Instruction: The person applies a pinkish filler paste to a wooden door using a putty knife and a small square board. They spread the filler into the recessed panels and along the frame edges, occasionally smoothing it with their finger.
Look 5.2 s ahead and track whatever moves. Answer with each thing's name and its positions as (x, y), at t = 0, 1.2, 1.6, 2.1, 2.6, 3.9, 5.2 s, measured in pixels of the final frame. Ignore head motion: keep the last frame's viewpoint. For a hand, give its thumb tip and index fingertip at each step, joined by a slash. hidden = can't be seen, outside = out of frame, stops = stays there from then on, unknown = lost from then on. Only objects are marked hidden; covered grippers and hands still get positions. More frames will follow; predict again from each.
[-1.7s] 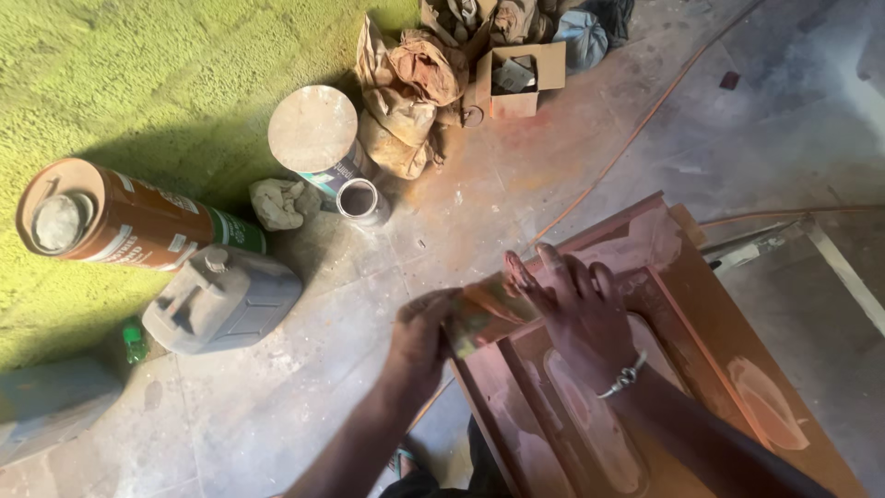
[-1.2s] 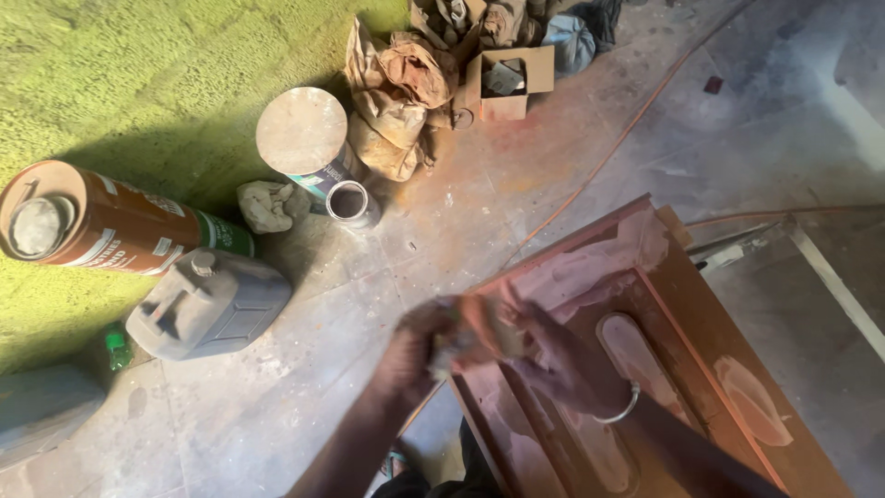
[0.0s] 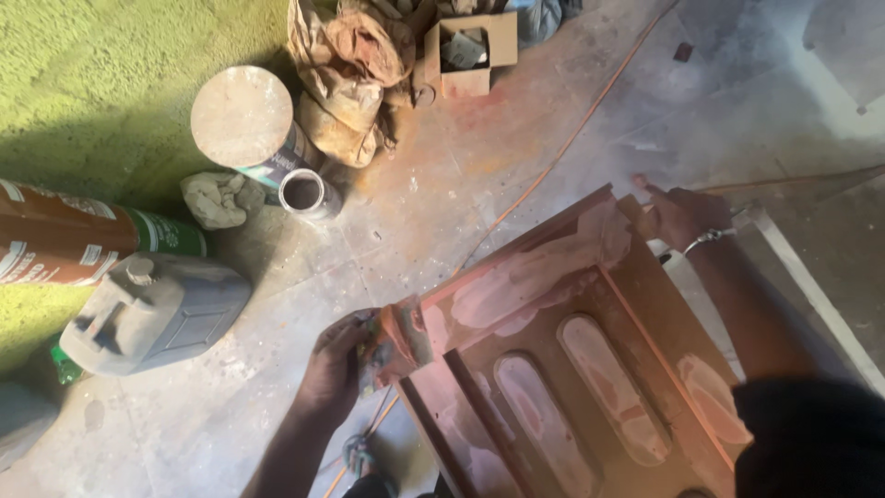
filler-smeared metal putty blades: (396, 340) (317, 364) (321, 376) (372, 416) (374, 384) (316, 370) (298, 423)
left hand: (363, 331)/(382, 315) (291, 359)/(313, 334) (291, 372)/(309, 352) (355, 393)/(374, 372) (349, 371)/(371, 349) (285, 363)/(304, 340) (266, 414)/(295, 387)
right hand: (648, 209)/(634, 177) (424, 313)/(432, 280) (403, 324)/(392, 298) (425, 439)/(391, 388) (453, 375)/(420, 359) (402, 321)/(400, 291) (380, 320)/(379, 278)

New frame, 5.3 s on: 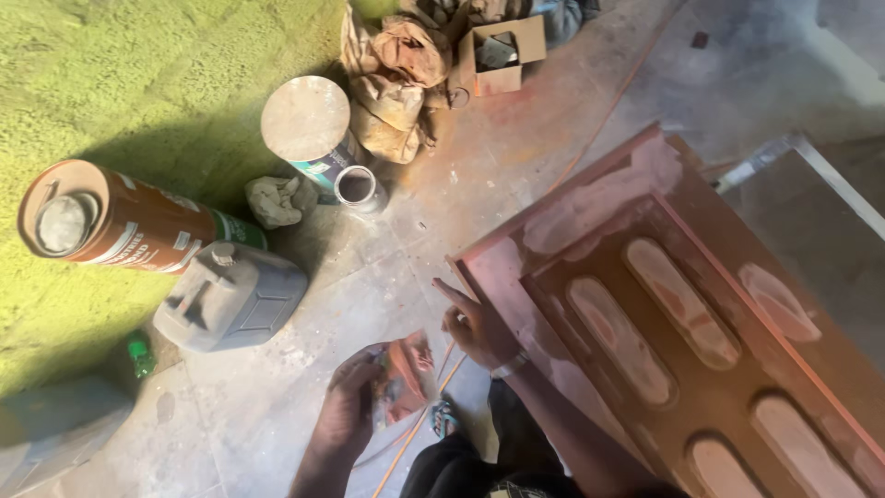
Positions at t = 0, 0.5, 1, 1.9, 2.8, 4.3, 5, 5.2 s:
filler-smeared metal putty blades: (404, 379) outside outside outside outside outside outside outside
left hand: (375, 370)/(394, 350) (541, 476)/(573, 476) outside outside outside outside outside outside
right hand: (450, 322)/(437, 282) outside/(637, 464) outside outside outside outside outside outside

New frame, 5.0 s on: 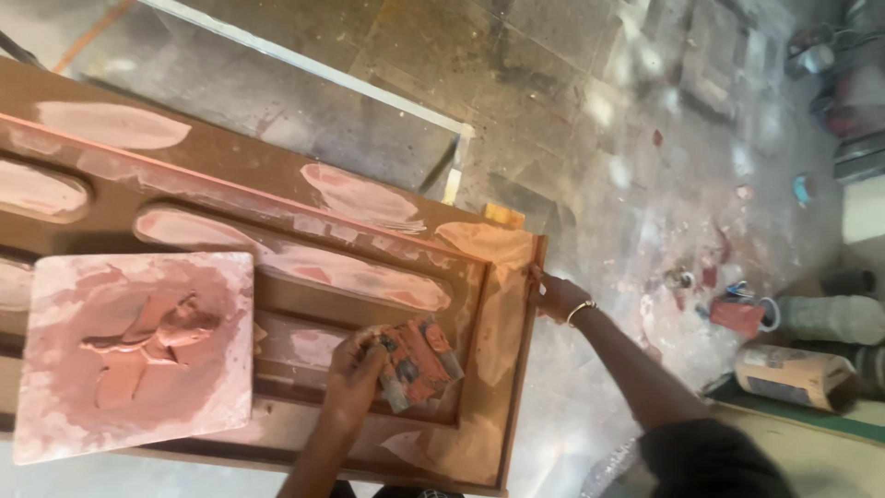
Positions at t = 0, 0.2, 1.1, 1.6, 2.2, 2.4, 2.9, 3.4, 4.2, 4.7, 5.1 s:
filler-smeared metal putty blades: (418, 362) (416, 355) (434, 456) (447, 392) (467, 375) (454, 365) (413, 395) (413, 409) (360, 437) (354, 427) (359, 466)
left hand: (380, 346)/(387, 335) (380, 345)/(387, 336) (430, 414)/(445, 421) (422, 366)/(437, 357) (432, 349)/(440, 354) (420, 343)/(429, 352) (380, 365)/(393, 366) (383, 381)/(388, 390) (335, 402)/(344, 412) (326, 391)/(333, 401) (346, 426)/(359, 431)
right hand: (541, 292)/(533, 264) (529, 297)/(532, 278) outside/(483, 464) (555, 329)/(545, 290) (530, 327)/(523, 302) (514, 363)/(516, 364) (530, 409)/(515, 367) (507, 414)/(506, 386) (493, 435)/(497, 412) (467, 497)/(481, 460) outside/(454, 468)

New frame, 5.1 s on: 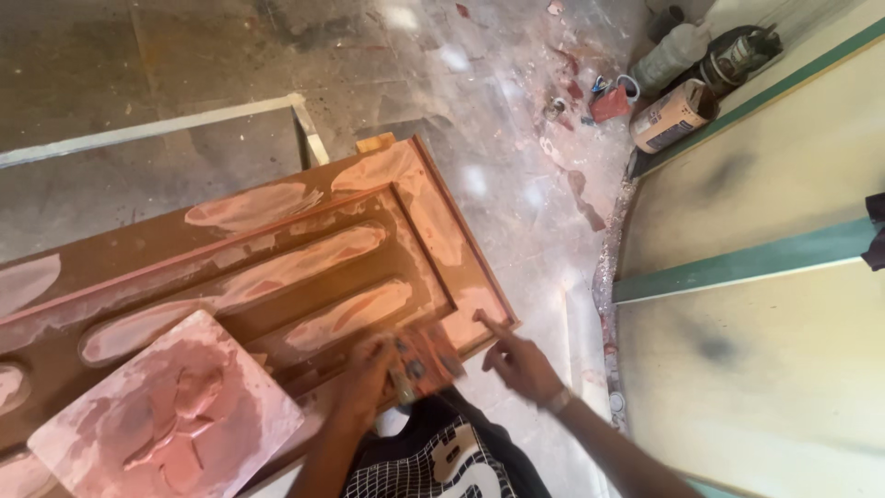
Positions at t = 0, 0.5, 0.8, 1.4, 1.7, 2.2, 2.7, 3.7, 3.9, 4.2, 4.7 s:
filler-smeared metal putty blades: (425, 361) (469, 318) (419, 273) (396, 259) (374, 274) (393, 302) (447, 357) (432, 335) (442, 339) (441, 341) (476, 346)
left hand: (395, 345)/(407, 343) (451, 288)/(464, 279) (397, 257)/(408, 247) (364, 257)/(370, 254) (342, 268)/(346, 265) (365, 289)/(372, 294) (426, 332)/(441, 332) (413, 316)/(416, 311) (423, 316)/(429, 312) (422, 316)/(433, 315) (455, 319)/(471, 320)
right hand: (495, 356)/(487, 319) (508, 308)/(482, 260) (492, 250)/(487, 251) (445, 191)/(434, 174) (485, 265)/(474, 243) (512, 350)/(513, 319) (497, 371)/(491, 323) (543, 362)/(537, 329) (532, 354)/(538, 317) (549, 377)/(547, 337) (556, 372)/(546, 337)

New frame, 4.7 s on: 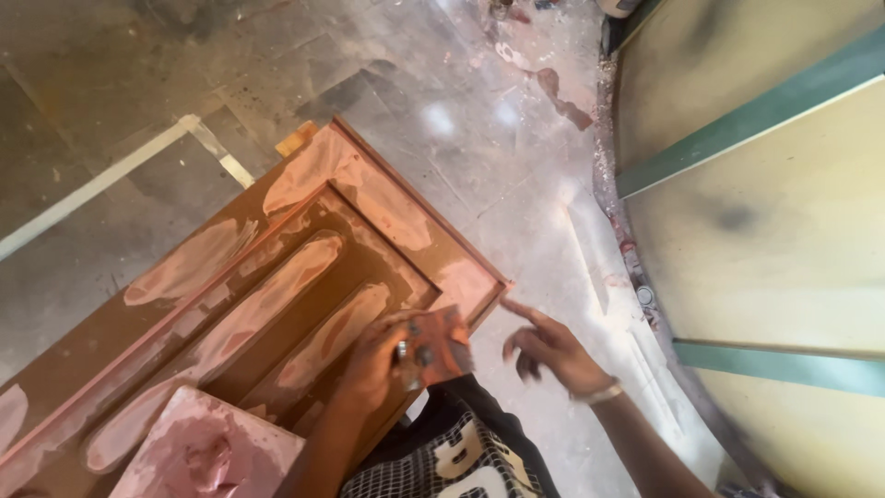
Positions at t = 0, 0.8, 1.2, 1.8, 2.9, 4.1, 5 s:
filler-smeared metal putty blades: (436, 347) (445, 314) (436, 277) (422, 280) (381, 322) (386, 339) (422, 399)
left hand: (405, 328)/(423, 321) (426, 288)/(444, 285) (404, 256)/(420, 247) (393, 263)/(407, 256) (362, 299)/(374, 293) (355, 325)/(363, 328) (386, 394)/(400, 389)
right hand: (527, 347)/(511, 309) (513, 352)/(497, 294) (519, 339)/(515, 297) (520, 325)/(511, 283) (472, 342)/(448, 321) (510, 323)/(508, 280) (465, 370)/(443, 363)

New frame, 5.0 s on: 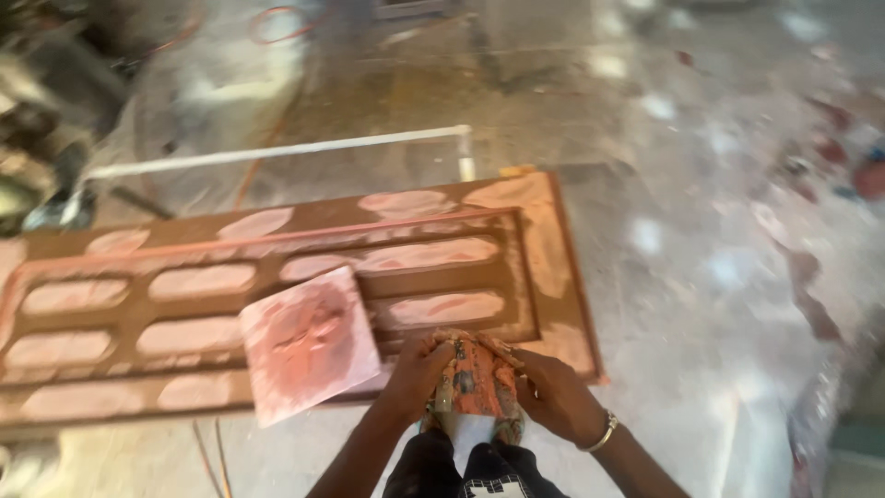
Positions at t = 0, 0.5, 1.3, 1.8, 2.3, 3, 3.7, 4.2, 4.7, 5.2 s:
filler-smeared metal putty blades: (473, 376) (381, 387) (230, 362) (245, 373) (243, 429) (276, 401) (236, 382) (208, 355) (213, 347) (236, 314)
left hand: (453, 349)/(465, 356) (350, 365)/(362, 364) (218, 337)/(220, 338) (225, 344)/(229, 331) (230, 400)/(248, 385) (247, 380)/(258, 367) (214, 359)/(229, 344) (194, 327)/(208, 312) (209, 313)/(214, 310) (214, 305)/(225, 298)
right hand: (519, 382)/(507, 361) (386, 446)/(352, 399) (285, 376)/(275, 351) (271, 412)/(244, 352) (253, 402)/(230, 370) (304, 394)/(275, 355) (200, 378)/(197, 339) (277, 315)/(194, 359) (283, 318)/(195, 330) (209, 373)/(185, 327)

